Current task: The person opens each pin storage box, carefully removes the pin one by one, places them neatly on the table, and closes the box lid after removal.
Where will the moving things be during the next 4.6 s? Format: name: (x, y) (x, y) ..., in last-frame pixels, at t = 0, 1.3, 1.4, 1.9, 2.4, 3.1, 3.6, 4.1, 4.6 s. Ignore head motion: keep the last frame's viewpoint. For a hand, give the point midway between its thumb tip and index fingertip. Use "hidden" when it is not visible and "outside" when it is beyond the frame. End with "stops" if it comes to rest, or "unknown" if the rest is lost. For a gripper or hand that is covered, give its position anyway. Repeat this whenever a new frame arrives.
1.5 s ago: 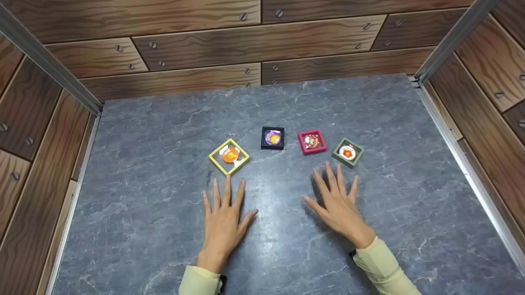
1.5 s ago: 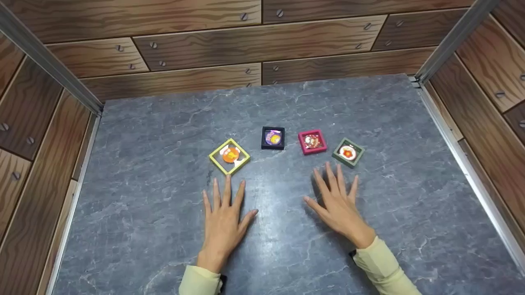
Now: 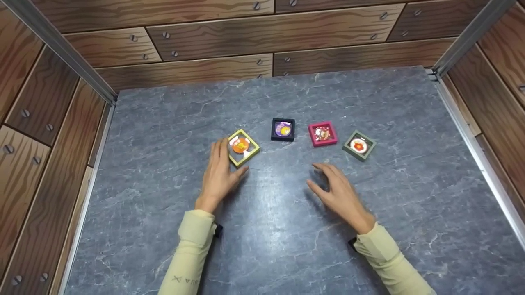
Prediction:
yellow pin storage box: (241, 147) (244, 147) (246, 150) (260, 168) (263, 176) (265, 182) (269, 191) (275, 194) (276, 196)
round orange pin: (240, 145) (244, 145) (245, 148) (259, 168) (263, 176) (263, 182) (267, 192) (274, 195) (276, 197)
left hand: (245, 156) (255, 149) (256, 151) (269, 169) (273, 178) (274, 184) (279, 193) (285, 197) (287, 198)
right hand: (316, 176) (290, 176) (288, 176) (284, 175) (282, 181) (284, 187) (283, 186) (286, 185) (290, 189)

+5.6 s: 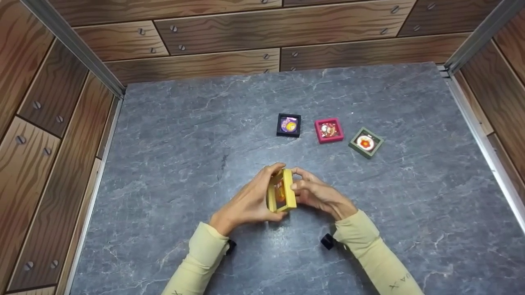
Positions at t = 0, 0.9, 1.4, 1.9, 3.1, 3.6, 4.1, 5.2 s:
yellow pin storage box: (281, 191) (284, 186) (277, 185) (266, 185) (257, 188) (253, 182) (250, 179) (249, 179)
round orange pin: (280, 193) (281, 189) (271, 187) (260, 186) (255, 188) (251, 181) stops
left hand: (292, 194) (292, 189) (283, 187) (274, 188) (259, 185) (250, 181) (245, 178) (245, 177)
right hand: (295, 185) (297, 181) (295, 179) (288, 179) (278, 192) (275, 186) (273, 182) (269, 176)

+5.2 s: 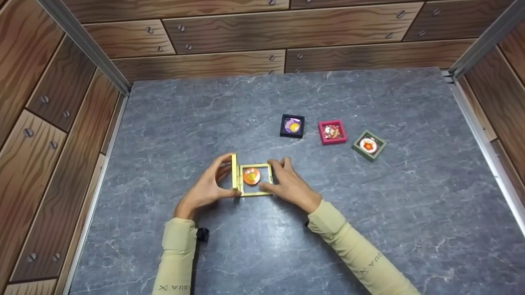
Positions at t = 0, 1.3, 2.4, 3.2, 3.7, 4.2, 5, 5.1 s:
round orange pin: (252, 176) (249, 177) (264, 176) (291, 180) (302, 179) (316, 176) (336, 172) (338, 172)
right hand: (271, 176) (256, 179) (269, 179) (295, 183) (306, 183) (320, 180) (339, 175) (341, 174)

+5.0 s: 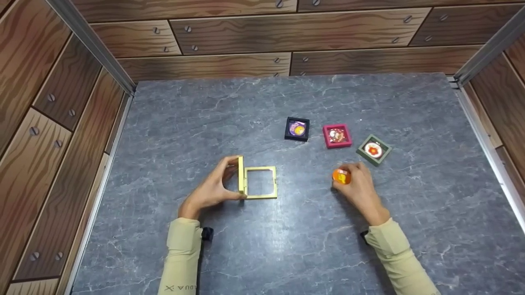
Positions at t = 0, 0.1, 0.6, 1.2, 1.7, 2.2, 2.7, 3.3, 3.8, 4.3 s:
round orange pin: (341, 176) (343, 176) (351, 177) stops
right hand: (343, 179) (345, 178) (353, 179) (356, 178) (354, 178) (347, 168) (313, 163) (271, 168) (269, 169) (275, 173)

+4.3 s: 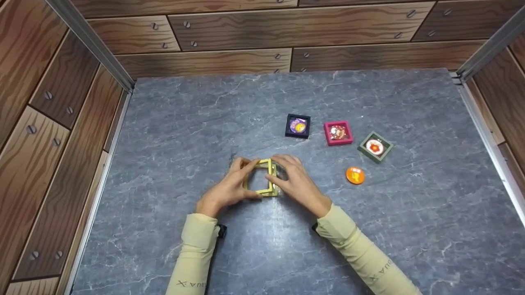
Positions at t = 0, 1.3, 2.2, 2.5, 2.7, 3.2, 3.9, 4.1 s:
left hand: (268, 179) (270, 181) (272, 182) (273, 181) (274, 178) (281, 163) (294, 149) (297, 144)
right hand: (276, 170) (281, 175) (282, 177) (281, 176) (281, 174) (288, 171) (293, 167) (297, 163)

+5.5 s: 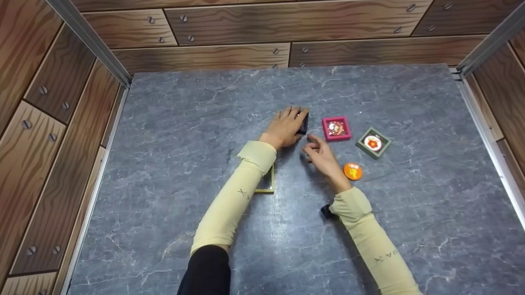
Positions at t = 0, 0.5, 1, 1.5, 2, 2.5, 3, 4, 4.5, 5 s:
black box with purple pin: (300, 124) (301, 126) (303, 134) (305, 143) (302, 153) (299, 158) (300, 162) (301, 168) (303, 170) (298, 170)
left hand: (312, 127) (312, 129) (315, 135) (316, 145) (314, 155) (312, 159) (312, 164) (314, 170) (314, 171) (309, 171)
right hand: (313, 146) (315, 145) (316, 145) (318, 146) (316, 152) (313, 158) (313, 158) (317, 166) stops

